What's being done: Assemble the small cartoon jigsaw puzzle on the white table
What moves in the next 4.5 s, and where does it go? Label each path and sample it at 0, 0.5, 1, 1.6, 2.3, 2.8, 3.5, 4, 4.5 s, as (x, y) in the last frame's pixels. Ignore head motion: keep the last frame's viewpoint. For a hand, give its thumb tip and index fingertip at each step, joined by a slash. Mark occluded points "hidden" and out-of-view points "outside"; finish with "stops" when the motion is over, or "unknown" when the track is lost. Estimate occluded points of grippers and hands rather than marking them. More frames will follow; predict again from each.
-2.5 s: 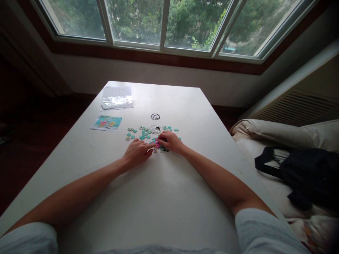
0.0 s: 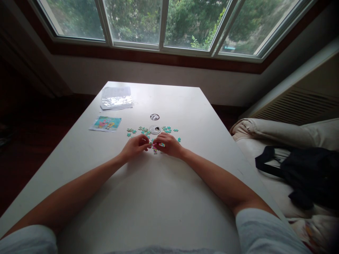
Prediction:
small teal puzzle piece: (149, 144) (149, 145) (154, 150) (155, 150) (155, 150) hidden hidden hidden hidden
left hand: (152, 145)/(148, 144) (151, 145)/(150, 143) (151, 154)/(157, 153) (151, 155)/(157, 153) (151, 156)/(158, 153) (152, 156)/(160, 153) (152, 160)/(159, 156) (153, 164)/(160, 160) (153, 167)/(162, 161)
right hand: (154, 146)/(154, 146) (155, 146)/(155, 147) (164, 149)/(163, 151) (164, 151)/(163, 151) (160, 150)/(161, 150) (159, 149)/(159, 148) (173, 128)/(172, 129) (171, 133)/(171, 125) (165, 136)/(162, 127)

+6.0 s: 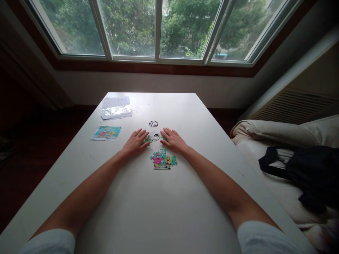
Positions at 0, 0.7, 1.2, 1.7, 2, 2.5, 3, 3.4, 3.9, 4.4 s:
left hand: (149, 143)/(149, 133) (148, 141)/(149, 139) (148, 140)/(149, 139) (147, 140)/(148, 138) (146, 140)/(147, 140) (145, 138)/(147, 137) (151, 139)/(150, 138) (154, 142)/(152, 141) (153, 141)/(154, 141) (156, 144)/(156, 141)
right hand: (161, 141)/(160, 132) (165, 138)/(163, 133) (164, 138)/(163, 133) (167, 136)/(163, 133) (172, 132)/(168, 132) (169, 134)/(166, 134) (168, 135)/(166, 135) (157, 144)/(156, 143) stops

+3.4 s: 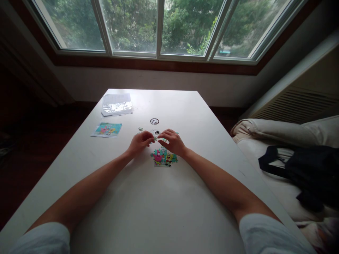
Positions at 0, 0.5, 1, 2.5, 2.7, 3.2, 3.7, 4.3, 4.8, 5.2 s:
small teal puzzle piece: (156, 138) (156, 140) (157, 139) (154, 146) (154, 153) (156, 156) (156, 157) (156, 156) (156, 145) (156, 142)
left hand: (155, 139)/(153, 138) (154, 138)/(155, 138) (157, 140)/(157, 138) (152, 149)/(156, 147) (152, 158)/(153, 157) (150, 163)/(152, 163) (152, 165)/(151, 163) (150, 165)/(150, 163) (152, 153)/(153, 151) (153, 145)/(155, 144)
right hand: (159, 141)/(157, 140) (159, 142)/(157, 142) (160, 142)/(158, 141) (160, 143)/(159, 144) (159, 144)/(159, 145) (159, 146)/(159, 147) (159, 146)/(159, 147) (158, 152)/(157, 148) stops

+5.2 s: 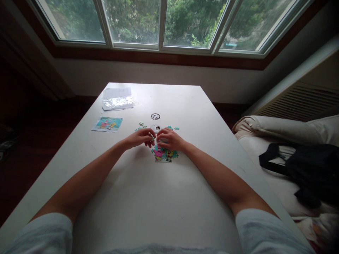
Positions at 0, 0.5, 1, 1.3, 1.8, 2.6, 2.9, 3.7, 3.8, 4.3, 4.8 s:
small teal puzzle piece: (156, 136) (165, 129) (176, 122) (175, 124) hidden hidden hidden hidden hidden hidden hidden
left hand: (153, 138)/(155, 138) (153, 138)/(152, 138) (150, 138)/(150, 139) (143, 129)/(143, 130) (136, 126)/(139, 125) (139, 129)/(145, 129) (141, 131)/(145, 129) (141, 130)/(141, 131) (141, 133)/(142, 134) (140, 140)/(143, 139) (143, 142)/(144, 141)
right hand: (158, 145)/(157, 142) (167, 127)/(165, 130) (179, 120)/(177, 122) (176, 121)/(175, 124) (168, 129)/(167, 129) stops

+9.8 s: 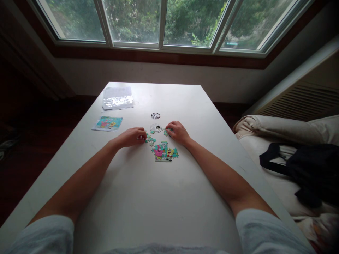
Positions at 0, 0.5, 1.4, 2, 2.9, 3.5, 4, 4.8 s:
small teal puzzle piece: hidden hidden (147, 143) (148, 141) (154, 147) stops
left hand: (145, 141)/(145, 141) (143, 143)/(144, 142) (143, 145)/(144, 144) (145, 145)/(146, 144) (150, 150)/(152, 150) (152, 156)/(154, 157) (152, 154)/(153, 155) (150, 151)/(151, 152)

